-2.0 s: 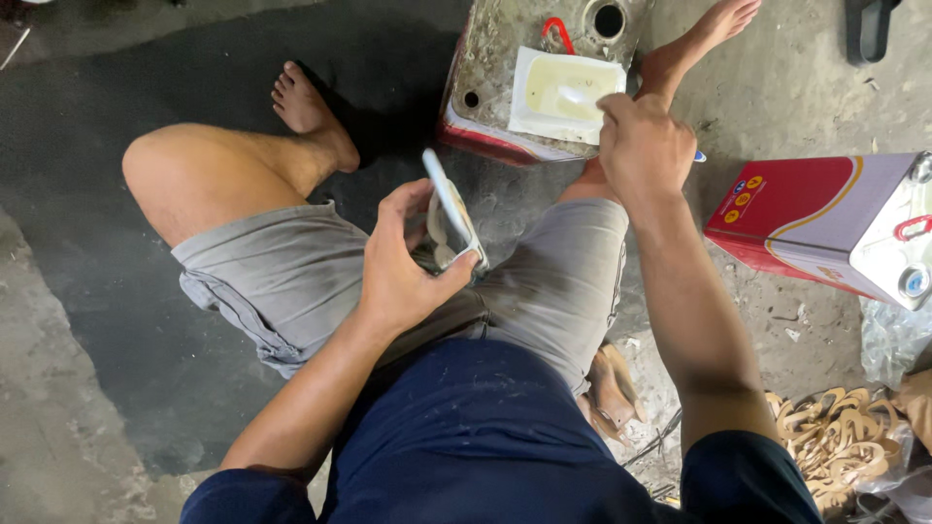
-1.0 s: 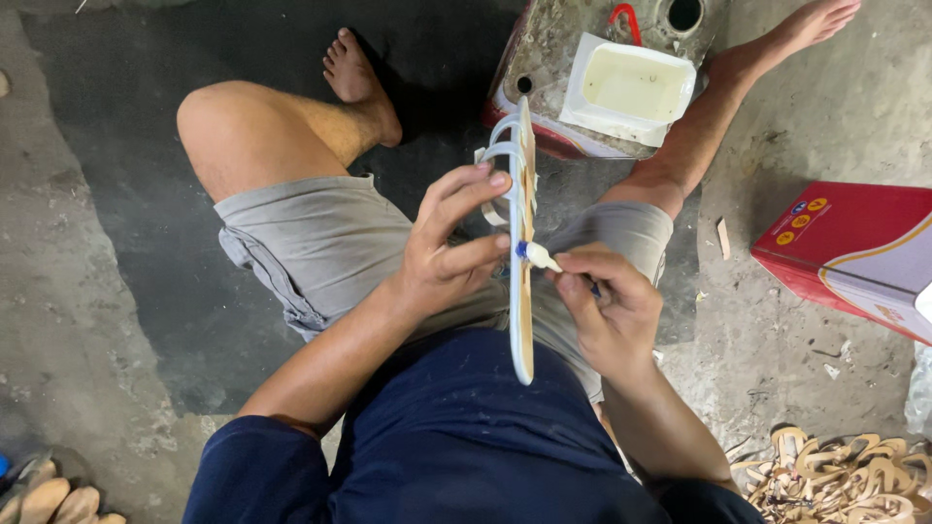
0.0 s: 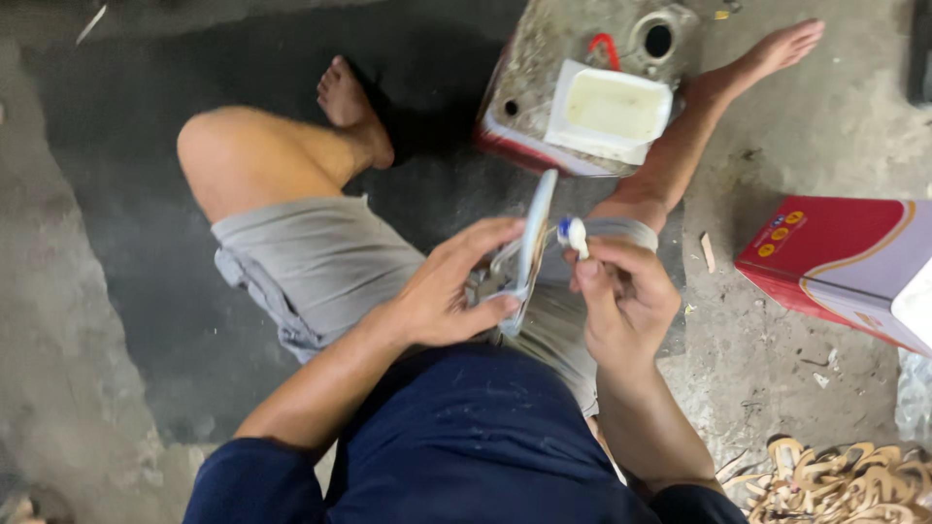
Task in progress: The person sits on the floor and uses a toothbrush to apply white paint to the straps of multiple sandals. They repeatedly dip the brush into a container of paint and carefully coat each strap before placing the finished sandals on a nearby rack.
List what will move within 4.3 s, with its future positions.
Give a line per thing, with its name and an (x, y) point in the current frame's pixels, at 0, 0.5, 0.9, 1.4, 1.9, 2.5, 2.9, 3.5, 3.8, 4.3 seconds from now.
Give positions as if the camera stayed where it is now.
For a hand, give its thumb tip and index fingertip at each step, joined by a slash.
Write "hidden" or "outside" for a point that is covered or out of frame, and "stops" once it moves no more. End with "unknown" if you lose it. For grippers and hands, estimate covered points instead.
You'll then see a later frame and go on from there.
white toothbrush with blue bristles: (585, 259) (594, 246) (589, 256) (587, 281) (588, 259) (665, 135) (622, 191) (566, 277) (573, 275) (570, 290)
pale blue strappy sandal with tan underside: (530, 250) (531, 275) (524, 280) (524, 285) (520, 290) (501, 231) (495, 221) (517, 231) stops
left hand: (511, 302)/(517, 225) (512, 322)/(534, 236) (503, 320)/(531, 227) (501, 319)/(531, 226) (491, 309)/(527, 234) (465, 220)/(489, 225) (472, 229)/(488, 237) (500, 259)/(515, 260) stops
right hand: (586, 267)/(592, 251) (588, 250)/(596, 238) (587, 260)/(594, 255) (582, 282)/(590, 274) (583, 261)/(585, 250) (654, 134)/(652, 127) (635, 197)/(635, 187) (568, 275)/(568, 268) (576, 275)/(576, 268) (569, 293)/(569, 286)

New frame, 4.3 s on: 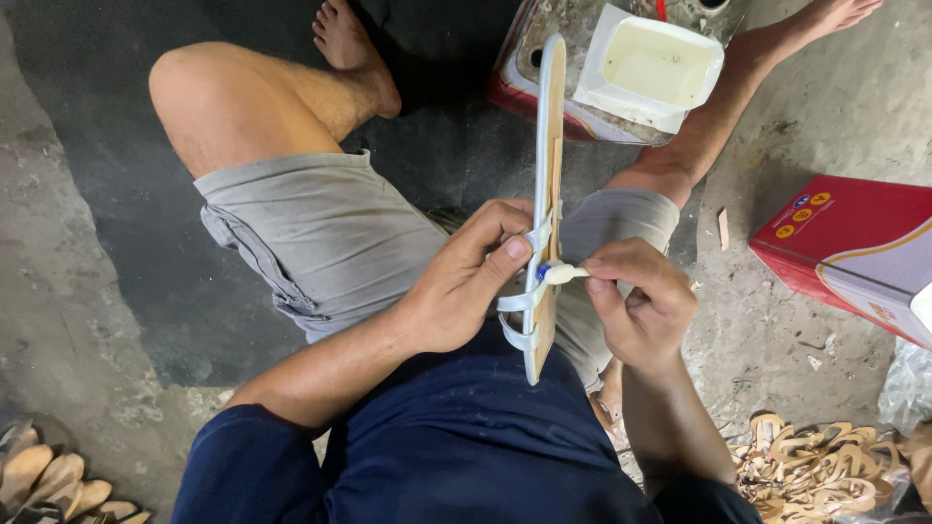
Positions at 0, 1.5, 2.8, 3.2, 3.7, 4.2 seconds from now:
white toothbrush with blue bristles: (594, 274) (594, 267) (594, 264) (603, 209) (640, 146) (838, 183)
pale blue strappy sandal with tan underside: (545, 211) (546, 175) (533, 163) (532, 160) (483, 217) (584, 254)
left hand: (521, 244)/(532, 245) (523, 262)/(529, 231) (515, 273)/(516, 235) (507, 293)/(511, 239) (580, 304)/(589, 244) (581, 335)/(589, 298)
right hand: (592, 277)/(594, 270) (593, 264)/(600, 257) (595, 267)/(598, 256) (599, 225)/(604, 212) (628, 214)/(586, 182) (786, 234)/(760, 199)

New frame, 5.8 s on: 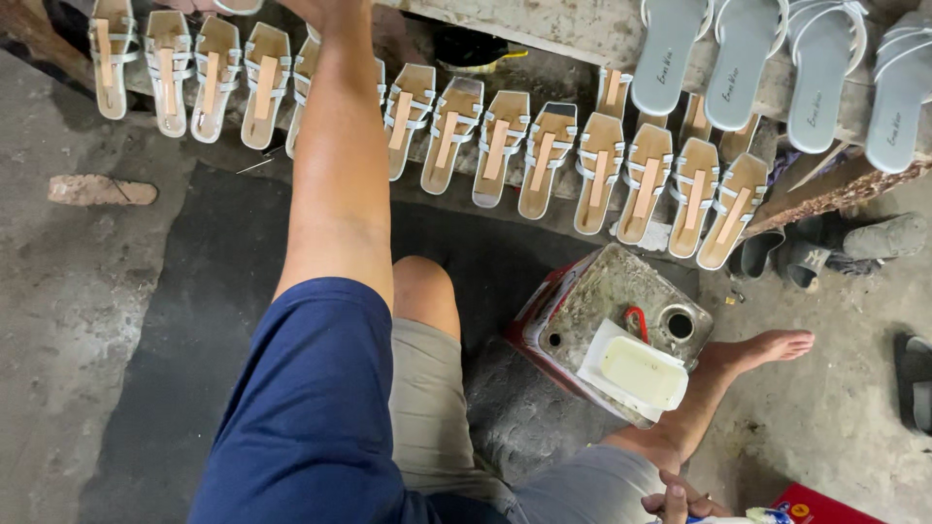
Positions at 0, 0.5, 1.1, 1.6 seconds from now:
white toothbrush with blue bristles: (721, 520) (713, 519) outside (669, 480)
pale blue strappy sandal with tan underside: (430, 70) (362, 12) (362, 12) hidden
pale blue strappy sandal with insole logo: (668, 47) (668, 47) (662, 56) (645, 411)
right hand: (680, 475)/(700, 486) (679, 484)/(685, 497) (679, 504)/(687, 516) (636, 508)/(629, 462)

